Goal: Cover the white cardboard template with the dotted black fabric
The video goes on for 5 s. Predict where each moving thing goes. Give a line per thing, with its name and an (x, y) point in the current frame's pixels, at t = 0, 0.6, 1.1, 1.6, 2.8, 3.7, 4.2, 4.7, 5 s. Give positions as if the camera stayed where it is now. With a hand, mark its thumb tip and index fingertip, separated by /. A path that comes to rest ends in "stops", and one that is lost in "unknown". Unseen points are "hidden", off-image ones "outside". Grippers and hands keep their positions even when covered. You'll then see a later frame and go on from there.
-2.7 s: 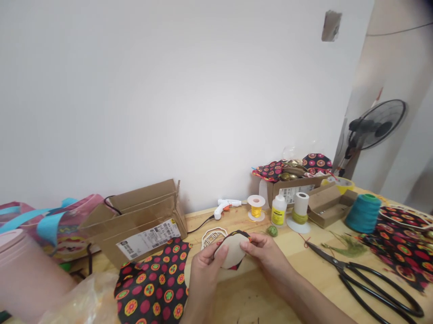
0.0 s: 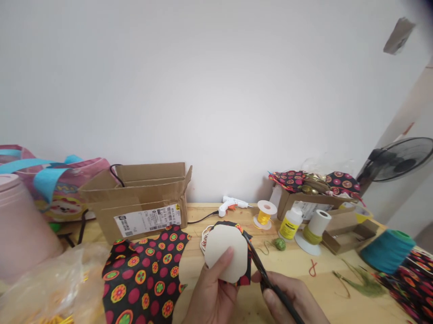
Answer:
white cardboard template with dotted black fabric: (226, 254) (226, 253) (227, 255) (227, 257) (258, 271) (264, 271) (232, 257) (227, 250) (218, 246)
large black scissors: hidden hidden (276, 285) (283, 287) (290, 304) (290, 304) (282, 298) (303, 281) (273, 280)
left hand: (231, 250)/(224, 234) (230, 250)/(222, 234) (229, 253)/(225, 238) (228, 256)/(230, 243) (268, 278)/(265, 258) (262, 267)/(259, 253) (237, 253)/(232, 240) (228, 245)/(226, 235) (224, 246)/(216, 231)

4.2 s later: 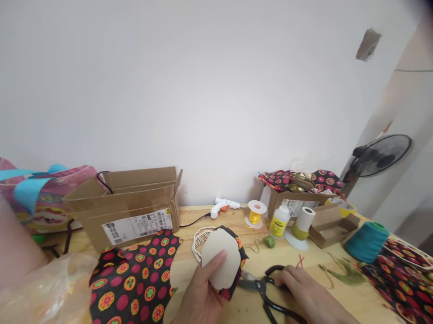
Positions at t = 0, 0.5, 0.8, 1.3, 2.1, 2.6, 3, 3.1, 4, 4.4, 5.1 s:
white cardboard template with dotted black fabric: (222, 258) (218, 251) (209, 248) (213, 252) stops
large black scissors: (269, 293) (285, 275) (258, 277) (254, 266) (257, 269) (260, 268) (262, 268) (261, 268) (260, 271) (261, 273) (257, 273)
left hand: (227, 253)/(223, 242) (218, 247)/(217, 237) (214, 248)/(207, 233) (219, 250)/(207, 234) (220, 252)/(209, 237) (221, 253)/(213, 236) (222, 249)/(211, 232) (222, 249)/(211, 232) (222, 250)/(211, 232) (222, 250)/(212, 232) (221, 251)/(210, 235)
right hand: (303, 319)/(278, 293) (289, 295)/(266, 261) (248, 274)/(246, 282) (242, 265)/(247, 285) (243, 271)/(247, 287) (247, 277)/(256, 288) (254, 268)/(249, 281) (255, 269)/(245, 280) (247, 285)/(254, 289) (248, 290)/(256, 290) (256, 278)/(246, 289)

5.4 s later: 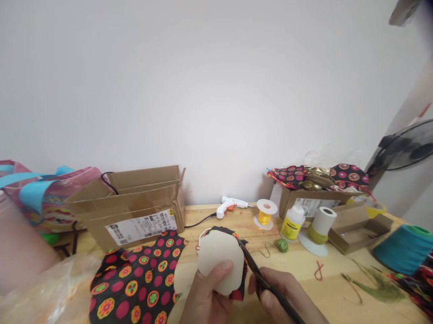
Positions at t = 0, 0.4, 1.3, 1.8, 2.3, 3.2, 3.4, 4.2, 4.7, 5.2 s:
white cardboard template with dotted black fabric: (221, 261) (224, 263) (222, 261) (225, 263) (227, 265) (227, 265) (228, 265) (227, 266) (226, 265) (228, 267)
large black scissors: (265, 285) (268, 285) (268, 286) (271, 285) (270, 283) (270, 282) (270, 283) (274, 284) (278, 284) (278, 284)
left hand: (230, 260)/(219, 238) (234, 262)/(221, 239) (233, 261)/(220, 238) (236, 262)/(224, 238) (238, 264)/(222, 241) (235, 265)/(219, 243) (236, 264)/(222, 244) (240, 264)/(232, 241) (240, 264)/(234, 240) (243, 270)/(242, 255)
right hand: (259, 296)/(255, 301) (264, 288)/(257, 295) (259, 292)/(259, 297) (261, 286)/(259, 296) (261, 283)/(254, 293) (263, 283)/(253, 292) (259, 282)/(255, 296) (259, 294)/(268, 298) (260, 294)/(265, 293) (262, 304)/(265, 292)

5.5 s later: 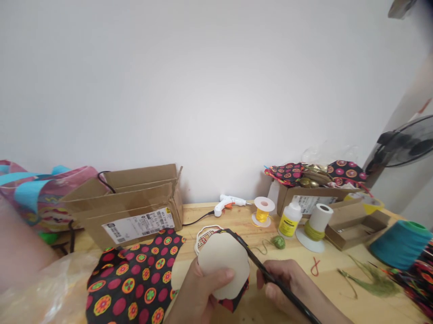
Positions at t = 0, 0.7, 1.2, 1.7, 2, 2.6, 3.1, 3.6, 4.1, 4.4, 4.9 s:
white cardboard template with dotted black fabric: (223, 265) (224, 268) (225, 269) (224, 269) (224, 269) (223, 268) (228, 272) (222, 268) (222, 270) (221, 270) (217, 271)
large black scissors: (273, 280) (271, 282) (271, 283) (271, 283) (272, 284) (269, 284) (269, 282) (266, 285) (266, 285) (267, 286) (271, 285)
left hand: (238, 268)/(236, 254) (239, 265)/(238, 254) (240, 266)/(240, 255) (238, 268)/(239, 251) (238, 268)/(238, 254) (234, 257)/(230, 246) (239, 263)/(238, 251) (229, 253)/(224, 245) (232, 256)/(225, 246) stops
right hand: (257, 296)/(265, 294) (266, 287)/(265, 297) (259, 284)/(258, 295) (256, 292)/(266, 298) (254, 296)/(272, 299) (254, 299)/(263, 294) (252, 290)/(269, 299) (256, 288)/(261, 298) (256, 290)/(263, 302) (252, 295)/(265, 303) (258, 303)/(271, 303)

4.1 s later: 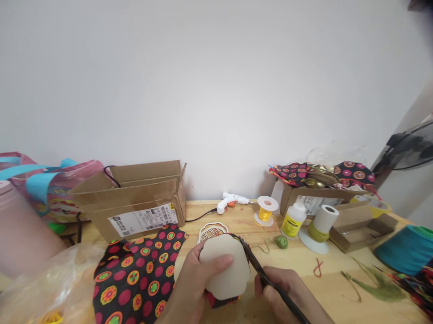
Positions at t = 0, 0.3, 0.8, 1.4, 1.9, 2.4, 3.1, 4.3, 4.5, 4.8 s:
white cardboard template with dotted black fabric: (225, 266) (224, 267) (220, 267) (215, 268) (217, 270) (218, 273) (220, 271) (226, 276) stops
large black scissors: (269, 283) (270, 285) (274, 284) (273, 285) (274, 287) (281, 289) (274, 287) stops
left hand: (235, 254)/(228, 243) (235, 253)/(228, 243) (233, 255)/(226, 242) (228, 254)/(224, 245) (230, 260)/(225, 248) (231, 264)/(227, 251) (234, 260)/(228, 247) (240, 268)/(235, 250) stops
right hand: (260, 288)/(265, 300) (255, 292)/(267, 301) (260, 300)/(273, 302) (263, 307)/(269, 302) (260, 306)/(272, 303) (264, 302)/(282, 304) (261, 300)/(263, 301) (261, 301)/(273, 304) (255, 298)/(265, 303) (253, 299)/(260, 300)

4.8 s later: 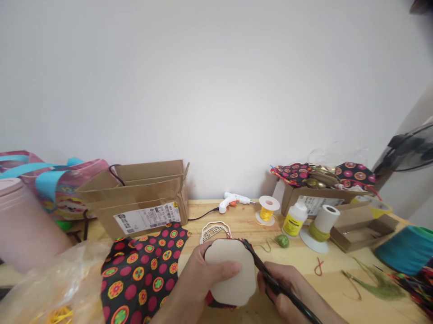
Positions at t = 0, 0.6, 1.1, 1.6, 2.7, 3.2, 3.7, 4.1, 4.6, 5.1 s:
white cardboard template with dotted black fabric: (230, 273) (234, 275) (230, 273) (228, 274) (227, 281) (224, 282) (228, 281) (232, 285) stops
large black scissors: (276, 285) (279, 284) (280, 282) (281, 284) (289, 292) (289, 294) (288, 290) (292, 292) (293, 291) (293, 279)
left hand: (243, 263)/(238, 248) (247, 265)/(241, 252) (246, 268)/(238, 252) (242, 267)/(236, 250) (241, 281)/(238, 264) (239, 283)/(236, 266) (241, 283)/(238, 270) (245, 286)/(243, 270) (248, 292)/(245, 272) (246, 288)/(242, 267)
right hand: (256, 296)/(263, 297) (268, 296)/(273, 296) (264, 299)/(285, 299) (286, 318)/(282, 298) (273, 308)/(278, 292) outside/(275, 291) (270, 308)/(278, 289) (275, 307)/(291, 294) (276, 306)/(288, 294) (279, 291)/(282, 279)

